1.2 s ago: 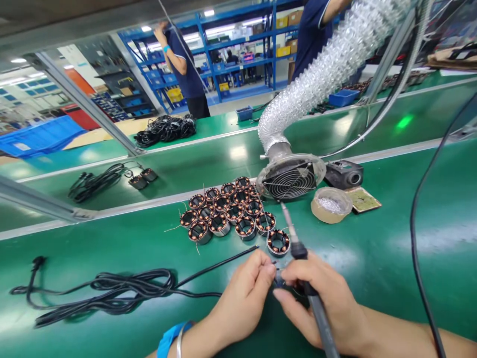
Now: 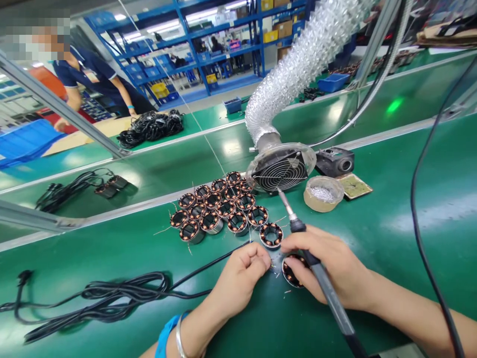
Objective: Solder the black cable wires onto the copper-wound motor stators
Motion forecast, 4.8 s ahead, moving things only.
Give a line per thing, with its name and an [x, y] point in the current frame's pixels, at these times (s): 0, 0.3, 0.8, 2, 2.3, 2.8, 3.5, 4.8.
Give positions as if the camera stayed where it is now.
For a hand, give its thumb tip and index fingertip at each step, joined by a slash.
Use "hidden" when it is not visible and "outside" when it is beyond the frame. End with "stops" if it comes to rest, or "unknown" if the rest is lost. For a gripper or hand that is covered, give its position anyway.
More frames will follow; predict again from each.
soldering iron: [315, 266] [297, 269] [333, 273] [356, 283] [350, 302] [360, 301] [309, 284] [324, 285]
bundle of black power cables: [119, 298] [121, 298] [120, 297] [123, 297] [125, 296] [126, 296] stops
copper-wound motor stator: [294, 271] [293, 272] [292, 268] [292, 268] [292, 268] [292, 268] [284, 276] [293, 269]
left hand: [271, 258]/[265, 269] [266, 258]/[261, 270] [263, 261]/[260, 273] [264, 260]/[264, 275] [265, 260]/[264, 277] [265, 260]/[264, 277] [271, 268]/[270, 285] [269, 262]/[267, 279]
right hand: [292, 259]/[279, 253] [281, 257]/[269, 258] [307, 265]/[290, 249] [323, 276]/[313, 271] [325, 291]/[310, 282] [329, 292]/[315, 280] [284, 266]/[271, 271] [299, 267]/[286, 260]

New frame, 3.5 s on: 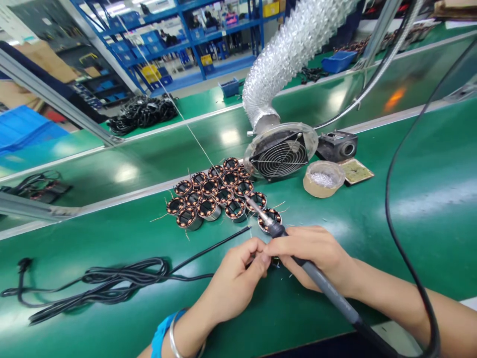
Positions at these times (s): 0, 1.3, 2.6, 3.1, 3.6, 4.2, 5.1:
soldering iron: [307, 266] [323, 267] [370, 296] [377, 291] [356, 269] [372, 295] [380, 285]
copper-wound motor stator: [282, 259] [291, 252] [295, 250] stops
right hand: [282, 249]/[269, 254] [297, 250]/[285, 243] [336, 285]/[313, 279] [343, 284]/[319, 274] [321, 254]/[310, 236] [337, 289]/[311, 278] [342, 277]/[322, 255]

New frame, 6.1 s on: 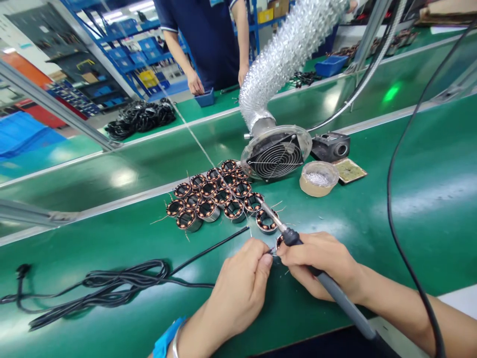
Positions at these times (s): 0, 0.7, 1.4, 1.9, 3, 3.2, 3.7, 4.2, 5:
soldering iron: [317, 271] [313, 269] [309, 266] [367, 268] [368, 292] [373, 290] [375, 287] [364, 215] [306, 257]
bundle of black power cables: [119, 283] [122, 282] [122, 284] [121, 282] [125, 279] [125, 280] [125, 278] [122, 283] [131, 274]
left hand: [270, 255]/[271, 270] [277, 250]/[267, 268] [273, 243]/[265, 264] [274, 245]/[268, 265] [274, 245]/[265, 266] [274, 246]/[264, 266] [274, 248]/[264, 267] [274, 247]/[268, 266] [264, 243]/[261, 253]

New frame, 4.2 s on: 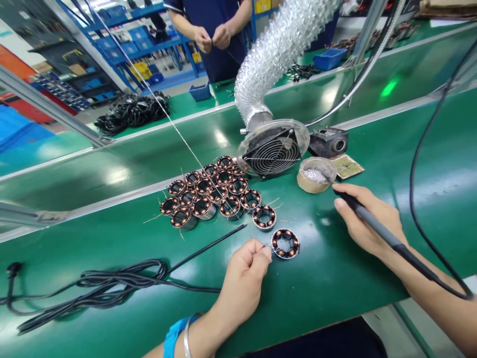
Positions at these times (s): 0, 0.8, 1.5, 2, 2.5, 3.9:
soldering iron: [361, 212] [303, 254] [299, 250] [283, 228] [300, 243] [288, 236]
bundle of black power cables: [112, 284] [121, 275] [121, 276] [113, 281] [107, 286] [107, 286]
copper-wound motor stator: [264, 218] [264, 218] [264, 218] [264, 218] [264, 218] [273, 237]
left hand: [271, 245]/[264, 263] [261, 240]/[258, 250] [267, 252]/[268, 255] unknown
right hand: [340, 200]/[334, 188] [283, 248]/[276, 246] [277, 244]/[269, 244] [282, 240]/[276, 247] [292, 257]/[285, 245] [279, 249]/[270, 227]

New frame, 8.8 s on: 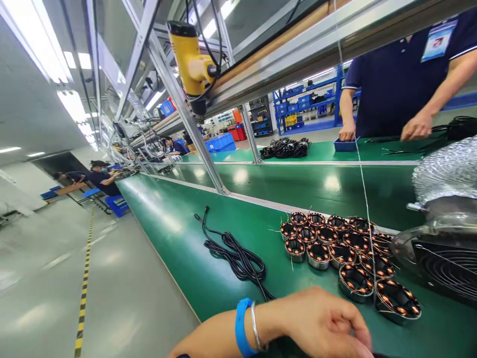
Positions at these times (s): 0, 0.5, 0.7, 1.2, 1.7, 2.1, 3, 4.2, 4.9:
bundle of black power cables: [242, 261] [240, 263] [238, 264] [256, 259] [264, 265] [259, 260] [261, 258] [267, 258] [266, 257]
left hand: outside/[366, 355] outside outside outside outside [415, 355]/outside outside [412, 351]/[390, 355] [413, 343]/[391, 348]

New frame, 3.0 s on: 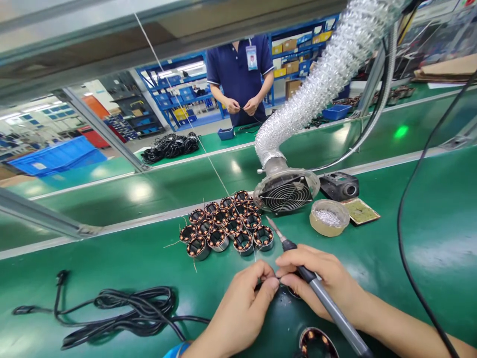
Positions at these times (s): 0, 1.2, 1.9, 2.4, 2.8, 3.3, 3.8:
soldering iron: [313, 282] [304, 278] [344, 283] [351, 292] [352, 293] [350, 293] [342, 319]
bundle of black power cables: [130, 311] [143, 302] [143, 301] stops
left hand: [277, 277]/[272, 292] [272, 270]/[265, 283] [272, 264]/[266, 277] [271, 263]/[268, 278] stops
right hand: [288, 271]/[279, 263] [284, 266]/[274, 266] [316, 273]/[297, 252] [320, 283]/[309, 276] [322, 283]/[309, 276] [321, 284]/[308, 277] [318, 300]/[298, 292]

